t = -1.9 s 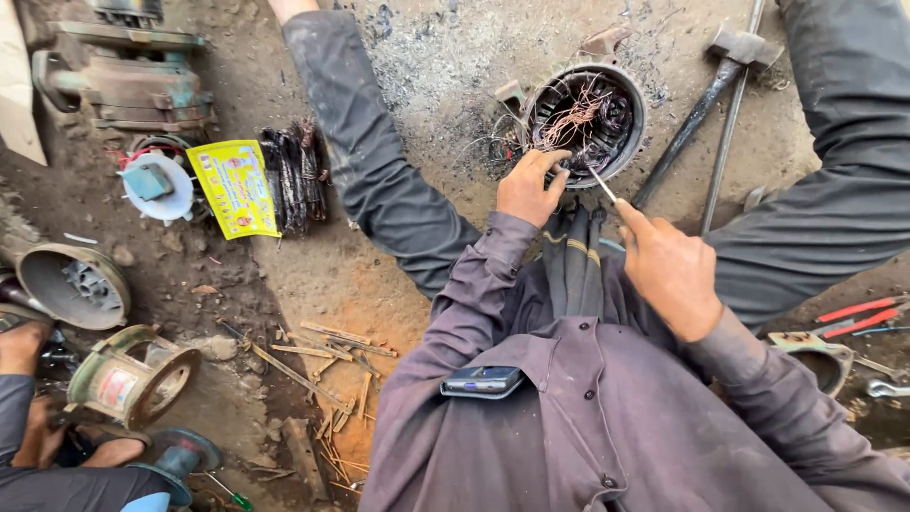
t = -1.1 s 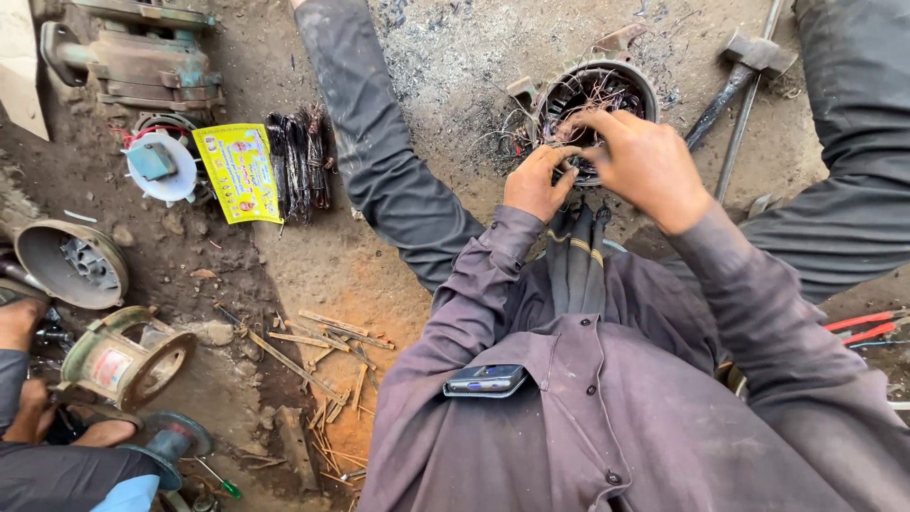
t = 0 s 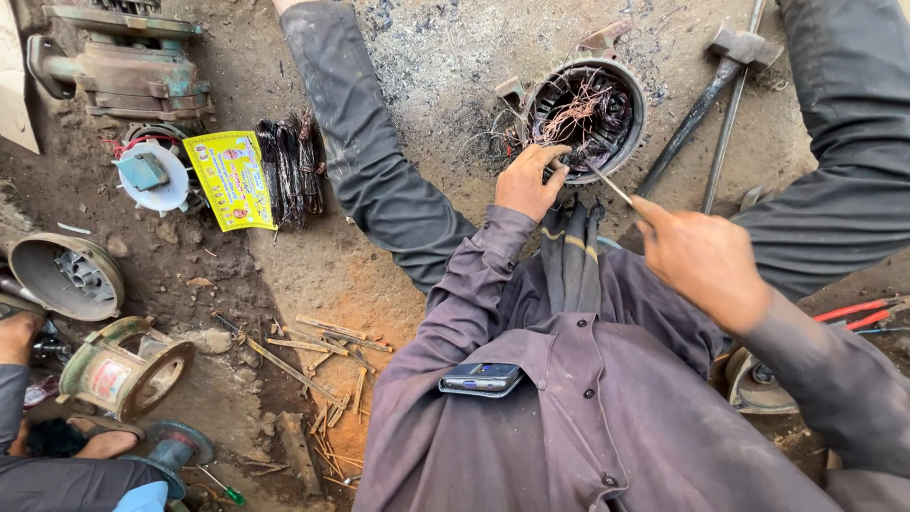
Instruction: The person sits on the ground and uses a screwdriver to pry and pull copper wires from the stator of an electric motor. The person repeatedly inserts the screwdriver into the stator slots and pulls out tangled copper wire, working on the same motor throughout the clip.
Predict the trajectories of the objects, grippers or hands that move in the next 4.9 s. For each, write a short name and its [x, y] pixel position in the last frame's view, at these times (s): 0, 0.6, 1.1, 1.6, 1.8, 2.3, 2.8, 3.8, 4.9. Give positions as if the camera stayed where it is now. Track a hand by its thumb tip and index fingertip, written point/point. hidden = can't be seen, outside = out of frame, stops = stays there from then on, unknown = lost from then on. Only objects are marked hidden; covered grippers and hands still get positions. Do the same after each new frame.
right hand: [640, 226]/[639, 202] [665, 246]/[658, 216] [650, 235]/[648, 214] [628, 204]/[630, 202] [634, 238]/[632, 223] [645, 234]/[643, 215] [636, 245]/[631, 221] [649, 245]/[643, 217] [628, 197]/[626, 198]

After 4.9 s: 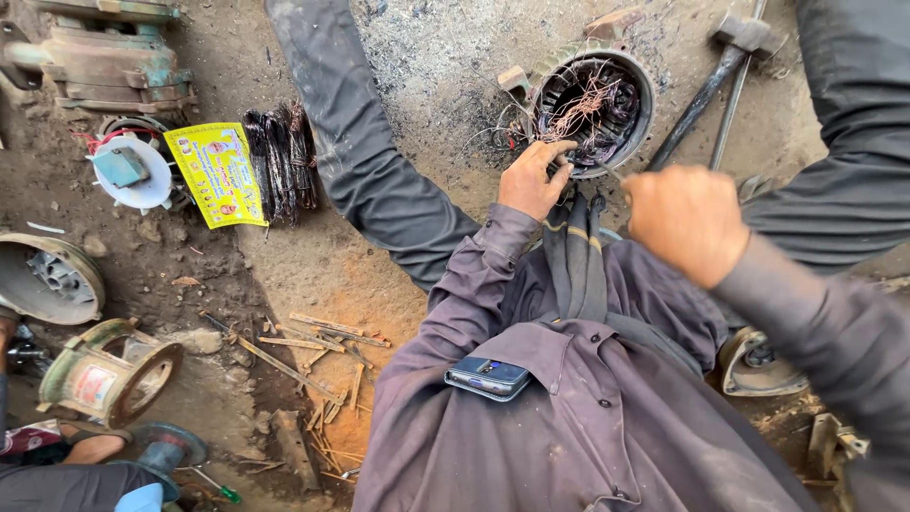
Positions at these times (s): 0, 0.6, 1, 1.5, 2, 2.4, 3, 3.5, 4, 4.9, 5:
green-handled screwdriver: [631, 188] [633, 211] [640, 208] [638, 213] [638, 208] [626, 206] [627, 209] [611, 201] [698, 87] [714, 170] [723, 178]
motor stator housing with copper windings: [593, 112] [592, 107] [594, 110] [592, 111] [595, 109] [597, 109] [597, 110] [599, 115] [586, 114] [612, 91] [612, 91]
left hand: [569, 167]/[573, 143] [568, 158]/[572, 135] [571, 163]/[573, 139] [570, 165]/[573, 140] [572, 165]/[575, 139] [574, 166]/[578, 141] [574, 167]/[578, 143] [559, 156]/[560, 139] [553, 57]/[541, 43] [512, 63]/[485, 37] outside
right hand: [635, 190]/[632, 190] [642, 241]/[637, 210] [656, 233]/[648, 206] [654, 242]/[648, 213] [645, 228]/[645, 205] [626, 224]/[637, 213] [632, 227]/[639, 213] [624, 238]/[631, 213] [681, 89]/[687, 75] [763, 189]/[750, 177] [746, 208]/[747, 185]

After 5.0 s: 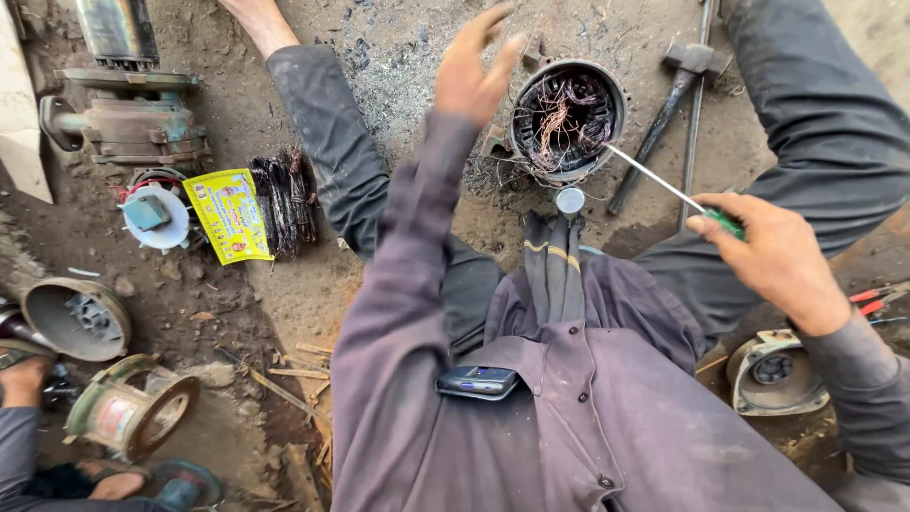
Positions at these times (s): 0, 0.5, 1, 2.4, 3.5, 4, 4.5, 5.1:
green-handled screwdriver: [675, 191] [716, 107] [650, 69] [619, 137] [641, 147] [631, 138] [630, 144] [633, 121]
motor stator housing with copper windings: [567, 119] [569, 127] [549, 119] [539, 113] stops
left hand: [523, 41]/[501, 3] [573, 36]/[554, 53] [505, 175]/[483, 161] [469, 138]/[467, 113] stops
right hand: [699, 217]/[699, 196] [699, 157]/[703, 145] [644, 98]/[642, 87] [651, 170]/[626, 138] [666, 181]/[657, 154] [653, 163]/[639, 139] [655, 174]/[639, 143] [660, 140]/[647, 120]

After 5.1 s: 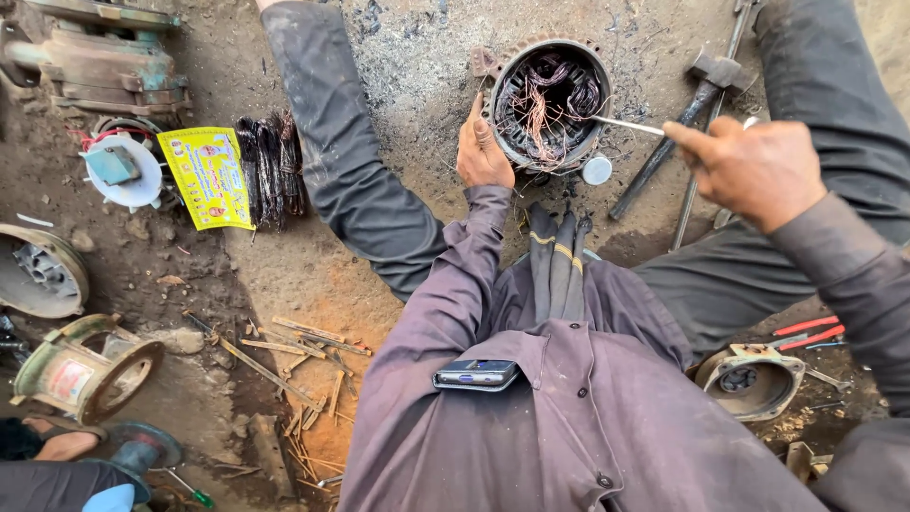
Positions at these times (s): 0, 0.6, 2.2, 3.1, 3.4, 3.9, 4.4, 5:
green-handled screwdriver: [655, 131] [650, 141] [623, 149] [591, 47] [621, 49] [661, 159] [640, 153] [653, 126]
left hand: [475, 121]/[476, 95] [473, 111]/[472, 91] [472, 102]/[474, 78] [480, 101]/[477, 78] [479, 102]/[479, 79] [464, 107]/[466, 95] [463, 107]/[466, 95] [476, 97]/[479, 78]
right hand: [680, 155]/[669, 132] [665, 165]/[662, 141] [629, 178]/[629, 147] outside outside/[639, 43] [742, 162]/[706, 191] [698, 167]/[665, 195] [768, 88]/[744, 123]

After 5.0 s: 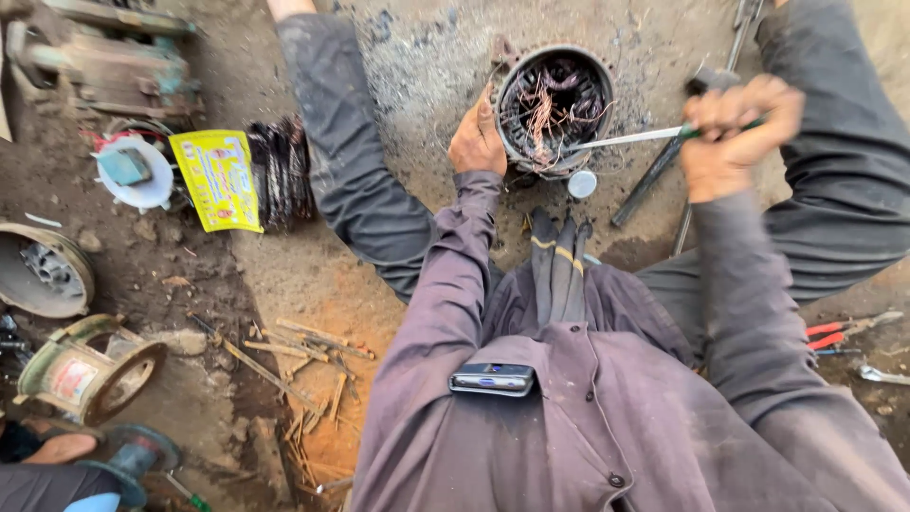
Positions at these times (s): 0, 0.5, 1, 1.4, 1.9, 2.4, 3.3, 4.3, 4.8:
green-handled screwdriver: [657, 135] [684, 144] [626, 168] [647, 160] [649, 147] [657, 149] [646, 159] [642, 166] [645, 159]
left hand: [485, 105]/[487, 86] [489, 104]/[492, 85] [496, 102]/[498, 82] [497, 101]/[499, 82] [498, 105]/[501, 83] [494, 107]/[496, 86] [492, 103]/[494, 84] [492, 98]/[494, 80] [493, 86]/[493, 71]
right hand: [768, 100]/[745, 134] [829, 112]/[783, 147] [648, 191]/[665, 178] [676, 187]/[650, 154] [683, 167]/[649, 140] [711, 174]/[668, 147] [679, 190]/[650, 156] [675, 203]/[647, 164] [668, 186]/[649, 158]

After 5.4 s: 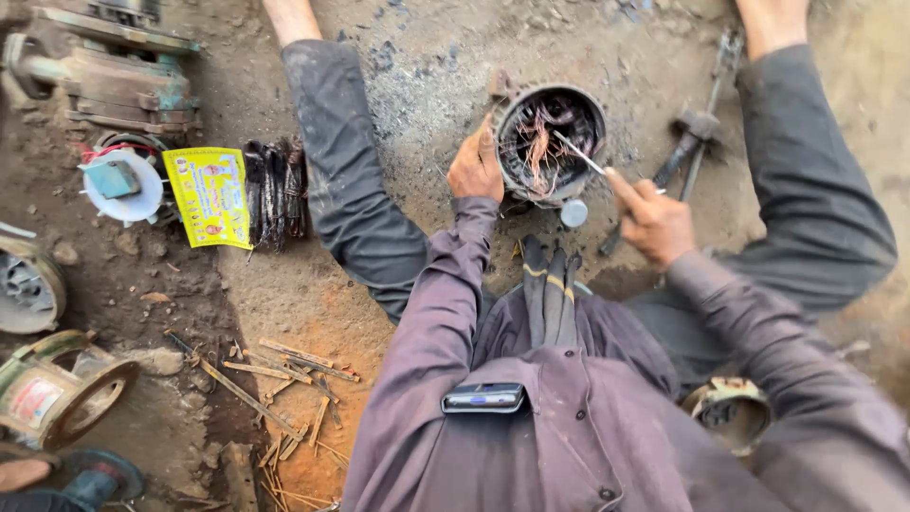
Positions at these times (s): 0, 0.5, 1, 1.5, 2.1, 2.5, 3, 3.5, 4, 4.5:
green-handled screwdriver: [600, 171] [630, 194] [635, 194] [613, 207] [626, 189] [612, 184] [620, 186] [640, 189] [621, 203] [647, 183]
motor stator housing with copper windings: [549, 141] [545, 146] [542, 148] [537, 147] [535, 148] [535, 147] [541, 149] [538, 147] [534, 147] [530, 147]
left hand: [484, 135]/[486, 118] [479, 139]/[480, 122] [476, 140]/[477, 124] [472, 137]/[473, 124] [467, 135]/[467, 130] [469, 138]/[470, 133] [473, 142]/[474, 122] [472, 142]/[474, 124] [468, 139]/[470, 135] [464, 141]/[465, 136]
right hand: [619, 205]/[608, 171] [650, 226]/[638, 195] [651, 222]/[639, 193] [626, 234]/[622, 206] [638, 205]/[644, 202] [631, 201]/[636, 199] [640, 197]/[644, 199] [652, 207]/[644, 189] [635, 237]/[623, 198] [725, 136]/[686, 158]

